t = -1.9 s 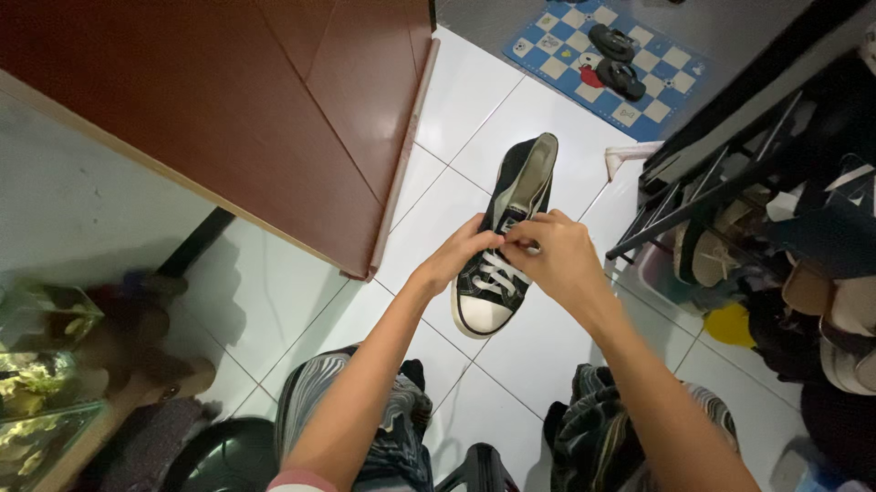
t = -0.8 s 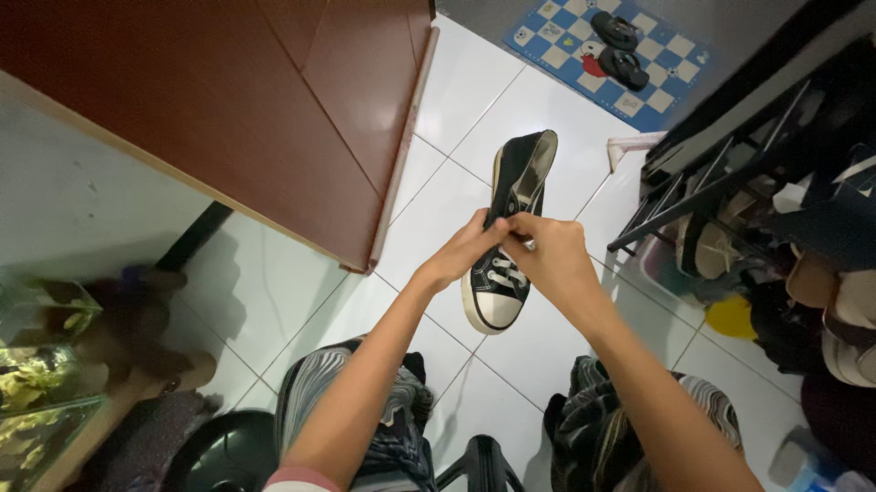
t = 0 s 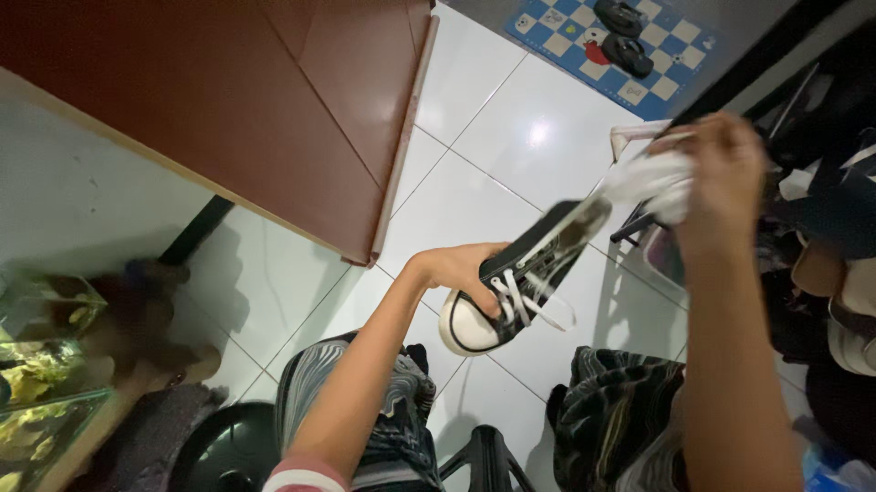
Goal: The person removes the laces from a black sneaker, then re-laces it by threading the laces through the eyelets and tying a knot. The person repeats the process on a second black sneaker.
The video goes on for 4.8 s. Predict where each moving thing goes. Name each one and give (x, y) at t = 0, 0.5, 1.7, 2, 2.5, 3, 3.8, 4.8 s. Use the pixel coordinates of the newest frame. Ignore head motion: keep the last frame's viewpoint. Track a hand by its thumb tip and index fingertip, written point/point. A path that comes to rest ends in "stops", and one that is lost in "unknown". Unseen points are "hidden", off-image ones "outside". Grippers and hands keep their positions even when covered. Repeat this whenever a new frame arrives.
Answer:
black sneaker with white toe cap: (527, 276) (521, 298) (525, 251) (695, 176) hidden hidden outside outside
white shoelace: (521, 294) (514, 292) (572, 288) (752, 263) hidden hidden outside hidden
crumpled white tissue: (652, 184) (801, 164) hidden hidden hidden hidden hidden hidden
left hand: (493, 316)/(530, 267) (477, 321)/(517, 297) (515, 283)/(508, 260) (651, 264)/(639, 196) unknown
right hand: (707, 124)/(691, 129) (873, 136)/(858, 122) (640, 286)/(646, 273) outside unknown

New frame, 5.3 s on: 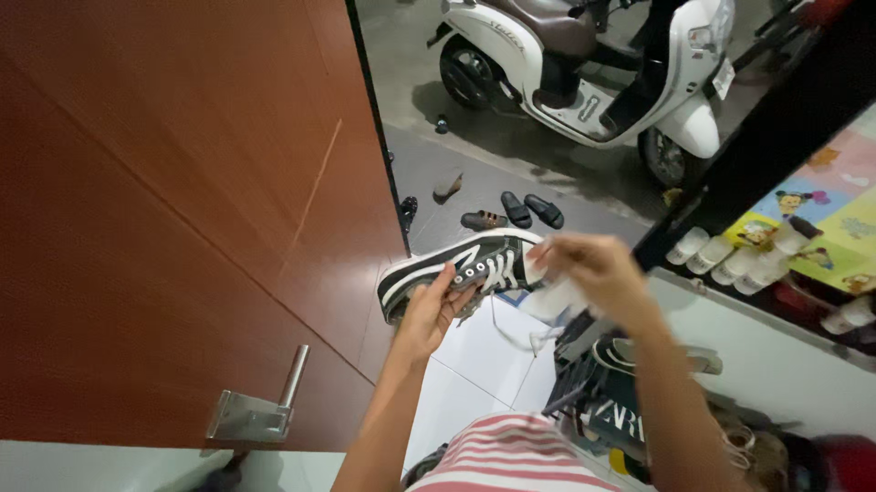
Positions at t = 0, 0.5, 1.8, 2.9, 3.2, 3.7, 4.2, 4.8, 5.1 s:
black sneaker with white toe cap: (463, 271) (479, 267) (494, 277) (496, 292) (504, 291) (487, 270) (510, 266) (519, 277) (506, 284)
white shoelace: (504, 276) (505, 268) (529, 270) (518, 284) (518, 286) (511, 262) (531, 260) (525, 250) (513, 256)
crumpled white tissue: (553, 299) (514, 324) hidden (533, 119) (470, 105) (561, 297) (516, 329) (536, 328) (531, 336)
left hand: (450, 265)/(468, 273) (472, 275)/(469, 269) (493, 285)/(498, 281) (480, 281)/(491, 288) (480, 279)/(495, 291) (466, 263)/(479, 271) (485, 262)/(500, 270) (496, 286)/(496, 260) (490, 279)/(489, 268)
right hand: (549, 259)/(530, 256) (503, 288)/(506, 282) (514, 286)/(529, 285) (543, 40)/(538, 43) (445, 75)/(443, 52) (524, 260)/(522, 251) (532, 286)/(515, 277) (529, 268)/(523, 260) (522, 281)/(514, 260)

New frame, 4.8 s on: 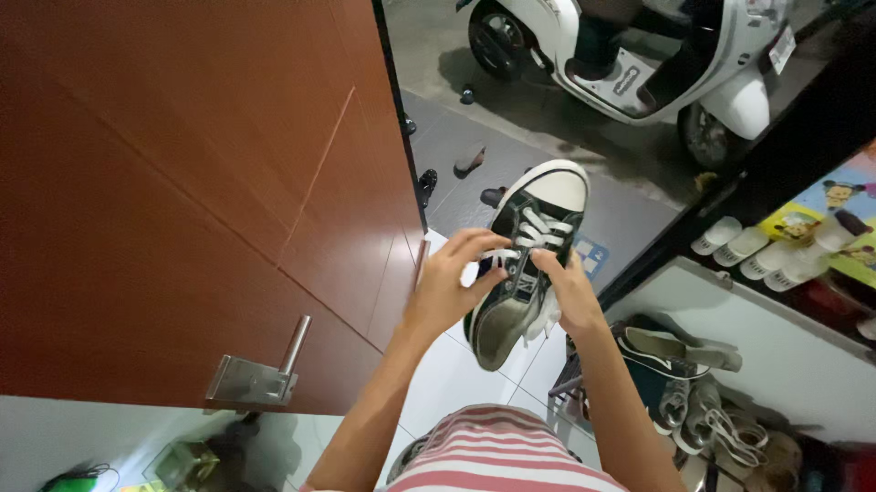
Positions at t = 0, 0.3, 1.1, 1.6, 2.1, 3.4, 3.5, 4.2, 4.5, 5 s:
black sneaker with white toe cap: (527, 262) (512, 270) (519, 275) (512, 277) (508, 274) (458, 255) (458, 262) (499, 291) (503, 298) (496, 304)
white shoelace: (534, 235) (520, 242) (521, 251) (511, 258) (509, 253) (473, 239) (473, 241) (519, 265) (524, 259) (518, 263)
crumpled white tissue: (543, 316) (537, 324) (538, 326) (540, 326) (601, 284) (692, 335) (717, 335) (630, 289) (585, 293) (582, 285)
left hand: (501, 273)/(500, 246) (495, 265)/(494, 254) (516, 295)/(464, 224) (481, 288)/(471, 233) (482, 284)/(465, 233) (439, 260)/(424, 251) (439, 258)/(430, 257) (475, 275)/(479, 277) (485, 274)/(489, 280) (486, 276)/(489, 283)
right hand: (538, 253)/(532, 245) (530, 267)/(523, 244) (529, 272)/(535, 239) (539, 272)/(559, 245) (527, 278)/(529, 269) (699, 285)/(691, 292) (726, 286)/(720, 289) (656, 249)/(654, 244) (512, 282)/(510, 267) (511, 296)/(517, 291)

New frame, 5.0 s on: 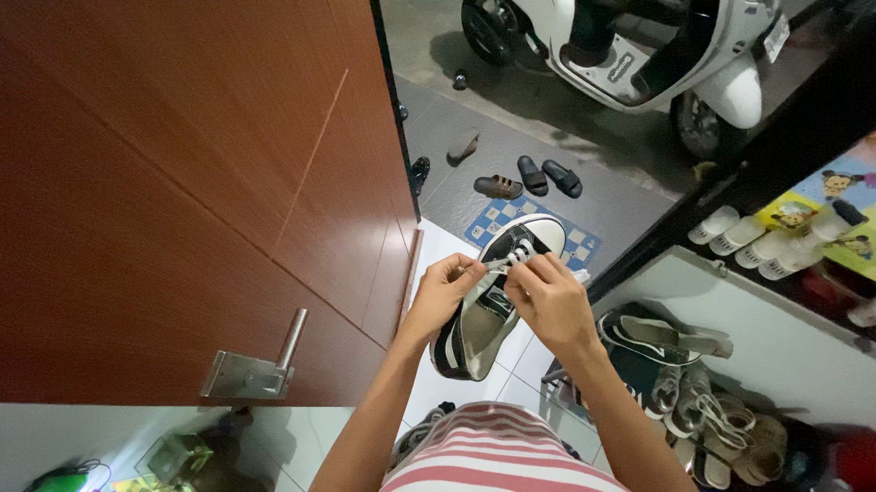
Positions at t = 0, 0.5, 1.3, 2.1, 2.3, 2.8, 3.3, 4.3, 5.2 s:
black sneaker with white toe cap: (493, 295) (493, 299) (495, 310) (512, 341) (515, 342) (517, 335) (525, 326) (496, 254) (513, 251)
white shoelace: (516, 254) (518, 256) (522, 291) (541, 324) (541, 326) (548, 315) (547, 306) (497, 226) (501, 237)
crumpled white tissue: (580, 277) (573, 280) (548, 302) (576, 321) (583, 320) (580, 303) (557, 97) (556, 310) (576, 330)
left hand: (483, 267)/(485, 274) (485, 269)/(486, 275) (497, 286)/(497, 281) (500, 299)/(502, 308) (507, 301)/(502, 311) (509, 297)/(507, 303) (518, 294)/(516, 300) (463, 250)/(464, 252) (523, 330)/(535, 320)
right hand: (509, 288)/(514, 283) (504, 289)/(509, 283) (519, 268)/(511, 258) (518, 295)/(518, 289) (525, 303)/(517, 298) (536, 264)/(522, 259) (466, 87)/(464, 79) (504, 257)/(552, 202) (535, 267)/(537, 235)

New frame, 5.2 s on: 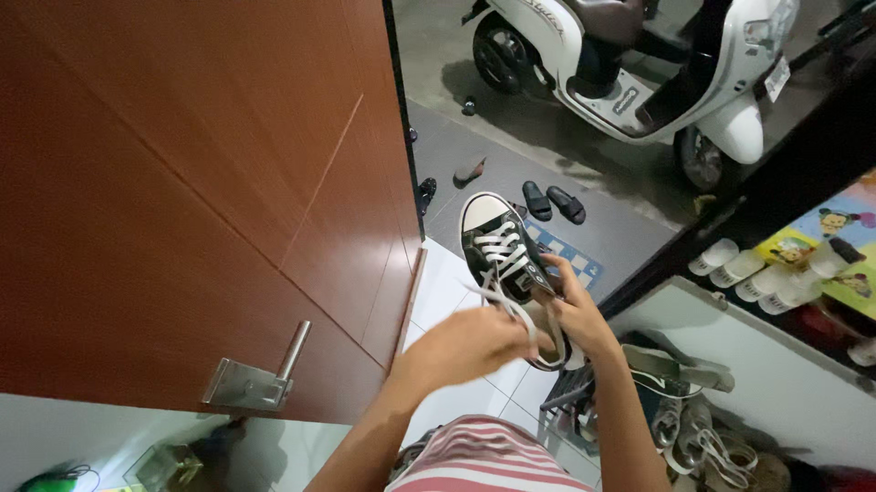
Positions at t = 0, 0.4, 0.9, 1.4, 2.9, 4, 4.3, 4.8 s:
black sneaker with white toe cap: (515, 275) (534, 261) (541, 262) (538, 269) (513, 328) (496, 286) (501, 291) (502, 292)
white shoelace: (504, 260) (523, 248) (534, 245) (526, 258) (505, 337) (499, 303) (499, 309) (502, 312)
crumpled white tissue: (575, 355) hidden hidden hidden hidden (580, 308) (591, 306) (609, 304)
left hand: (523, 352)/(535, 342) (552, 401)/(579, 400) (508, 294)/(513, 275) (501, 288)/(501, 289) (490, 351)/(503, 318) (495, 305)/(483, 283) (501, 313)/(488, 283) (499, 311)/(491, 291)
right hand: (536, 291)/(539, 260) (550, 279)/(556, 245) (564, 287)/(568, 250) (560, 296)/(566, 255) (560, 294)/(562, 270) (551, 301)/(558, 290) (527, 301)/(531, 292) (534, 297)/(540, 299)

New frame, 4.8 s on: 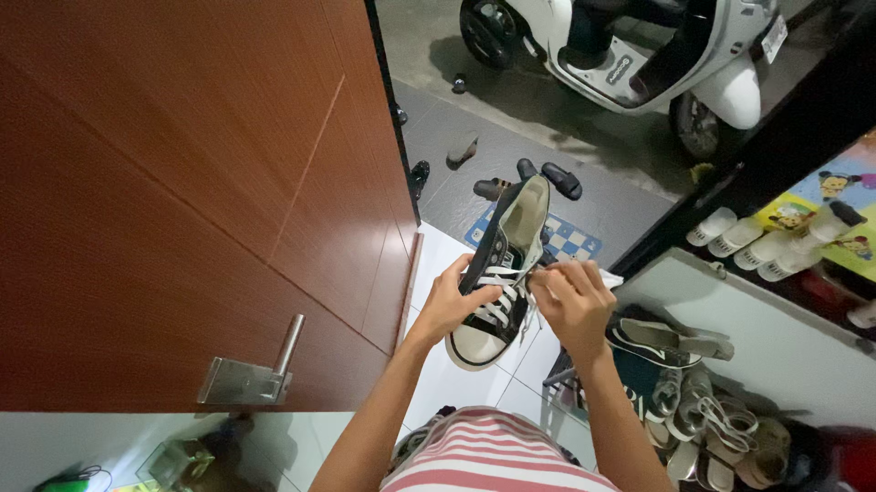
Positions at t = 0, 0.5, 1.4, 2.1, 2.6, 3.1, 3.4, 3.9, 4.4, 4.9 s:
black sneaker with white toe cap: (500, 272) (499, 273) (504, 283) (481, 268) (466, 279) (482, 275) (497, 279) (492, 288) (474, 291) (476, 293)
white shoelace: (500, 292) (501, 292) (504, 300) (487, 285) (472, 293) (485, 293) (491, 298) (490, 303) (481, 302) (484, 307)
crumpled white tissue: (609, 279) (616, 275) (573, 283) (591, 316) (687, 346) (567, 376) (509, 355) (513, 345) (603, 326) (685, 330)
left hand: (497, 291)/(488, 271) (498, 298)/(483, 267) (498, 304)/(489, 273) (477, 287)/(467, 264) (461, 292)/(450, 263) (478, 295)/(464, 260) (492, 310)/(473, 264) (489, 313)/(471, 274) (475, 308)/(455, 277) (473, 313)/(454, 276)
right hand: (532, 275)/(538, 277) (542, 272)/(538, 264) (548, 265)/(555, 259) (575, 296)/(580, 285) (713, 323)/(709, 321) (547, 316)/(532, 319) (516, 294)/(505, 309) (527, 301)/(517, 303) (644, 305)/(636, 301) (750, 310)/(729, 292)

